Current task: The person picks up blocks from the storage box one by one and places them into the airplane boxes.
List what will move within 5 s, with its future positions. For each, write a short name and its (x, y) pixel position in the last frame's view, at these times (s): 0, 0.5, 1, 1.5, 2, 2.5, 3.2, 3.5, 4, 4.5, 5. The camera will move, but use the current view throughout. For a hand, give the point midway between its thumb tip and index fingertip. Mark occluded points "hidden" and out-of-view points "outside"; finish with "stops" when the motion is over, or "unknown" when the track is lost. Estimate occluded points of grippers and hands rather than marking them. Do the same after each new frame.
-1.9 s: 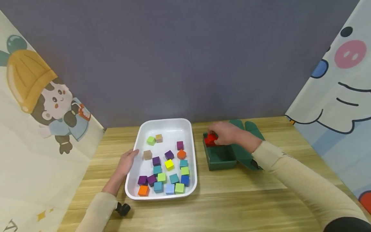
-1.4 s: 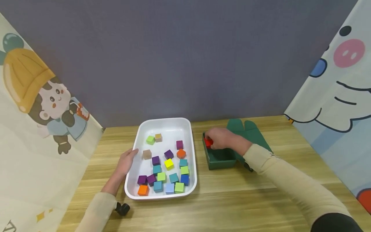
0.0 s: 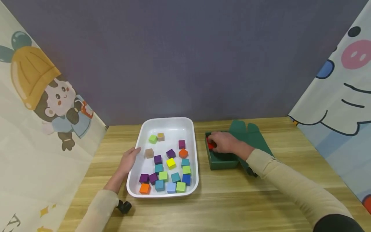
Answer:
dark purple cube: (171, 154) (171, 154) (171, 154) (171, 154) (169, 155) (168, 153) (197, 144) (197, 140) (210, 137) (217, 139) (217, 142)
right hand: (214, 148) (215, 150) (217, 148) (191, 143) (169, 158) (169, 156) (201, 144) (199, 143) (212, 140) (218, 143) (219, 145)

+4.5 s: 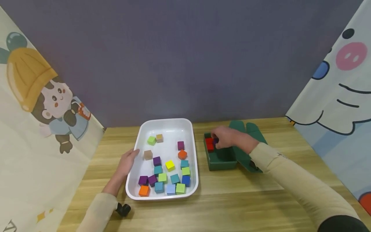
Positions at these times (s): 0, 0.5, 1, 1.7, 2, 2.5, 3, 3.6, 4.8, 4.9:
dark purple cube: (157, 161) (157, 161) (157, 161) (157, 161) (157, 161) (157, 161) (156, 163) (158, 159) (220, 137) (221, 137)
right hand: (217, 144) (218, 145) (217, 147) (219, 147) (212, 147) (163, 160) (153, 165) (157, 164) (219, 141) (221, 141)

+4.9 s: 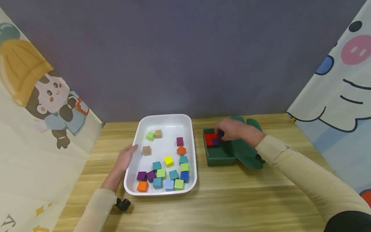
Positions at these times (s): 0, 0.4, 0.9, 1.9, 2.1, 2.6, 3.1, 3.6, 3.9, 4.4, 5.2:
dark purple cube: (221, 133) (221, 138) (221, 140) stops
light green cube: (161, 173) (161, 173) (161, 173) (161, 173) (161, 173) (161, 173) (161, 173) (161, 173) (159, 176) (159, 178) (177, 161)
right hand: (221, 138) (223, 139) (223, 142) (228, 144) (227, 145) (212, 146) (171, 165) (160, 180) (158, 181) (159, 183) (177, 167)

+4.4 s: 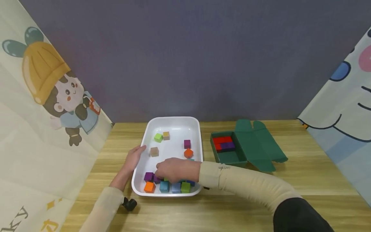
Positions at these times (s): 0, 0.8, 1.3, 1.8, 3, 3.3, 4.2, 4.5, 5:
light green cube: (166, 179) (185, 163) (219, 152) (222, 149) (218, 152) stops
right hand: (166, 184) (185, 169) (221, 154) (224, 149) (218, 152) (217, 150) (192, 178) (183, 193) (185, 197)

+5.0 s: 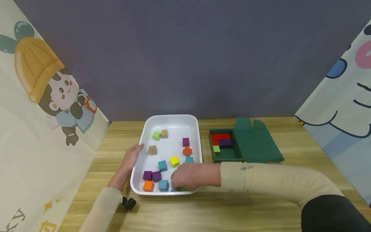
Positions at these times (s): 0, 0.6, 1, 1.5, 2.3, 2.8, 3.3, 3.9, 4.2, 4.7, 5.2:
light green cube: (183, 182) (182, 177) (208, 155) (227, 142) (223, 147) (222, 148) (222, 149) (223, 148) (221, 148) hidden hidden
left hand: (144, 146) (143, 146) (144, 146) (143, 145) (143, 145) (143, 146) (144, 146) (143, 145) (143, 146) (143, 146) (136, 154)
right hand: (184, 195) (183, 183) (208, 159) (229, 146) (224, 150) (223, 150) (224, 151) (224, 152) (222, 151) (198, 152) (153, 151)

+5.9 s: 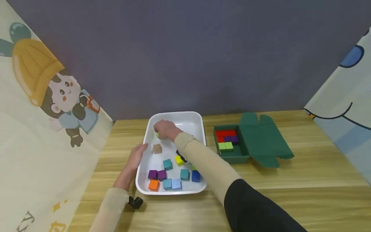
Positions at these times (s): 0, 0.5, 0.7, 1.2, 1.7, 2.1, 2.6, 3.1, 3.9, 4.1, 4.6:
light green cube: (158, 135) (158, 134) (161, 134) (204, 143) (234, 143) (234, 145) (234, 145) (232, 145) (231, 146) (231, 146) hidden
right hand: (159, 135) (158, 135) (161, 137) (204, 148) (237, 146) (237, 148) (237, 149) (235, 148) (236, 149) (237, 148) (223, 152)

